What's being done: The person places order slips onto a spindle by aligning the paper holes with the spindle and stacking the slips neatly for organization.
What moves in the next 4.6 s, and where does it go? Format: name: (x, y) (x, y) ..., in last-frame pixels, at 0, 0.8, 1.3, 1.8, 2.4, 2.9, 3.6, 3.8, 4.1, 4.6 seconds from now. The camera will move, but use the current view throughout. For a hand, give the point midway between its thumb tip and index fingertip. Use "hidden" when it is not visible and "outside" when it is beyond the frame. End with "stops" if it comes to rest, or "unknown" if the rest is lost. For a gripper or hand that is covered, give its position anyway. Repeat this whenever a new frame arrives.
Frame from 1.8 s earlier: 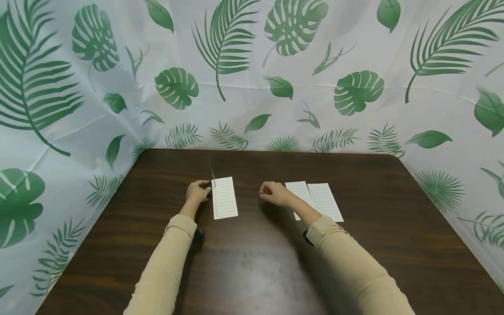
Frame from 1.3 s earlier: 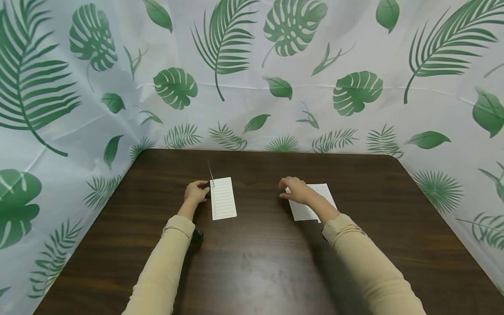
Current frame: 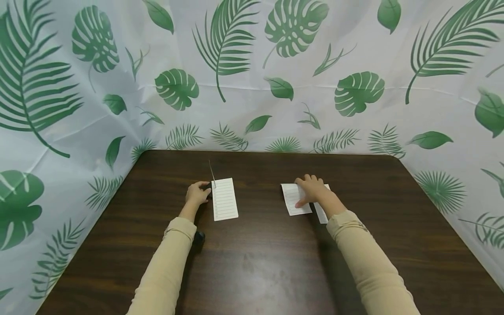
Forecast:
white lined order slip: (295, 199) (285, 189) (287, 185) (283, 181) (277, 175) (271, 173) (253, 178) (247, 182) (239, 185) (234, 185)
left hand: (218, 185) (219, 186) (219, 186) (220, 184) (218, 185) (216, 183) (212, 180) (217, 183) (225, 181) (227, 178)

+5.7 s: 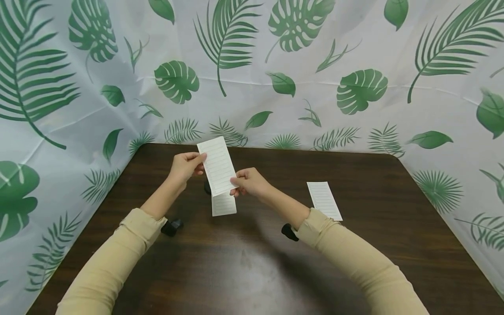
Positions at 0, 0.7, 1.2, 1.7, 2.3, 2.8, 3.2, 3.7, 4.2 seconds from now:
white lined order slip: (218, 166) (217, 162) (220, 166) (220, 167) (220, 166) (221, 176) (222, 182) (222, 189) (223, 193)
left hand: (215, 156) (214, 149) (217, 154) (218, 154) (218, 153) (219, 162) (220, 169) (220, 176) (221, 179)
right hand: (239, 183) (235, 178) (237, 182) (238, 182) (237, 185) (239, 191) (239, 197) (241, 206) (242, 209)

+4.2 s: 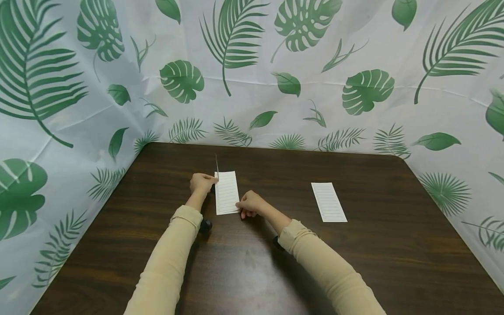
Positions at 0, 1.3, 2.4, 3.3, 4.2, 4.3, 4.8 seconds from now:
right hand: (247, 209) (250, 211) (258, 206) (312, 196) (345, 206) stops

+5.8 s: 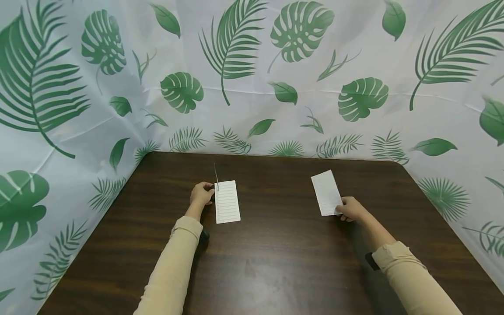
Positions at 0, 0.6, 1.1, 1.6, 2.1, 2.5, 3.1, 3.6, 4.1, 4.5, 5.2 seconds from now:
white lined order slip: (327, 192) (319, 187) (306, 181) (296, 182) (283, 182) (272, 180) (261, 182) (256, 185) (252, 180) (242, 176) (226, 167)
left hand: (222, 187) (222, 187) (222, 186) (220, 186) (218, 183) (228, 182) (249, 175) (256, 177) (250, 172) (239, 166) (222, 153)
right hand: (345, 209) (335, 200) (323, 196) (312, 197) (300, 197) (289, 197) (279, 199) (273, 199) (270, 194) (261, 190) (246, 183)

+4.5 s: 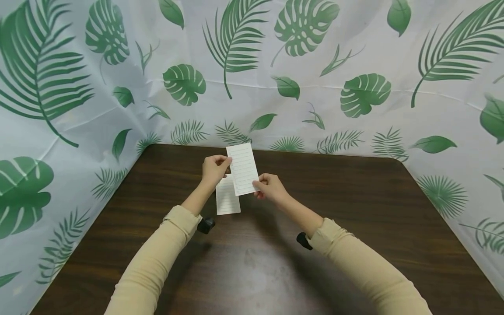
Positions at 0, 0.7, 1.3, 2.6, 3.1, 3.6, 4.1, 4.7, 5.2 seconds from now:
white lined order slip: (243, 169) (228, 160) (225, 159) (225, 169) (226, 168) (226, 168) (227, 168) (226, 168) (227, 177)
left hand: (240, 160) (224, 146) (223, 145) (223, 155) (224, 153) (225, 153) (225, 153) (224, 154) (225, 162)
right hand: (262, 184) (247, 176) (243, 174) (243, 183) (243, 182) (243, 183) (244, 183) (243, 185) (244, 192)

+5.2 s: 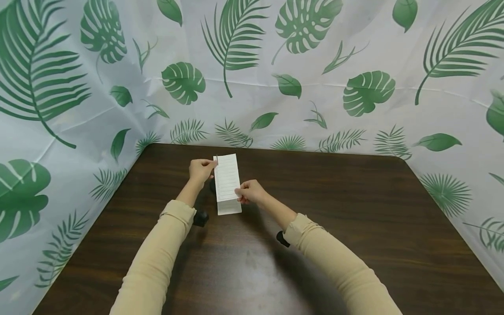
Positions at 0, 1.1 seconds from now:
white lined order slip: (228, 178) (228, 191)
left hand: (226, 162) (226, 175)
right hand: (245, 193) (247, 207)

